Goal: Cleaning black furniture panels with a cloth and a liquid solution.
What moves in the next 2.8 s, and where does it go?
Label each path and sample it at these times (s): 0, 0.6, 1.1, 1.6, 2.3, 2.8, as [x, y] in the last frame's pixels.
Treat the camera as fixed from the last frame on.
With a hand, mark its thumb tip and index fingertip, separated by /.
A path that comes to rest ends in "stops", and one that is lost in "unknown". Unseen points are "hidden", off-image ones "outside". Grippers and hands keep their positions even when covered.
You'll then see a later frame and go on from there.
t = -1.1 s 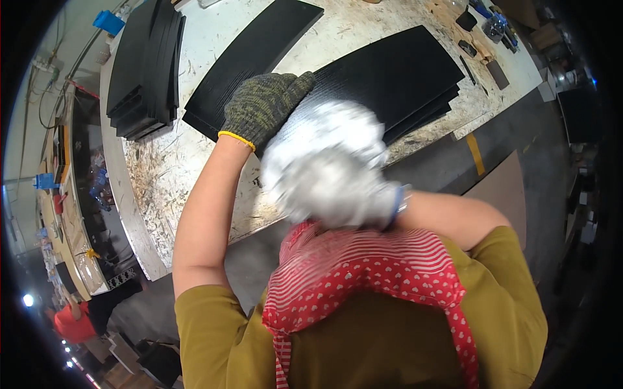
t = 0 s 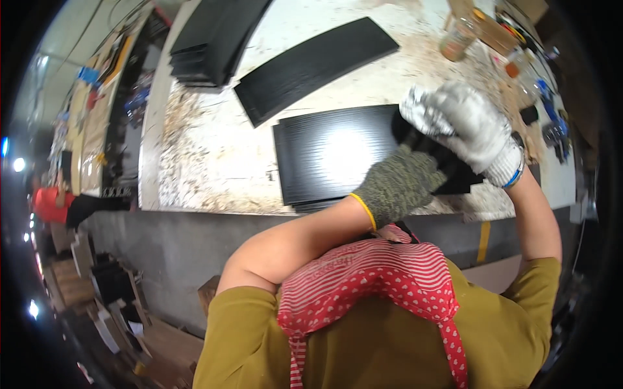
white cleaning cloth: [423, 111] [320, 132] [304, 140] [297, 95] [506, 153] [514, 154]
black curved panel with holes: [362, 153] [362, 153] [362, 153] [362, 153] [401, 134] [404, 128]
left hand: [437, 189]/[453, 168] [453, 196]/[460, 168] [417, 166]/[441, 162] [447, 189]/[458, 165] [387, 115]/[363, 77] [375, 163]/[375, 147]
right hand: [453, 126]/[443, 101] [326, 156]/[316, 148] [311, 161]/[289, 154] [309, 116]/[302, 106] [512, 137]/[514, 129] [529, 139]/[531, 133]

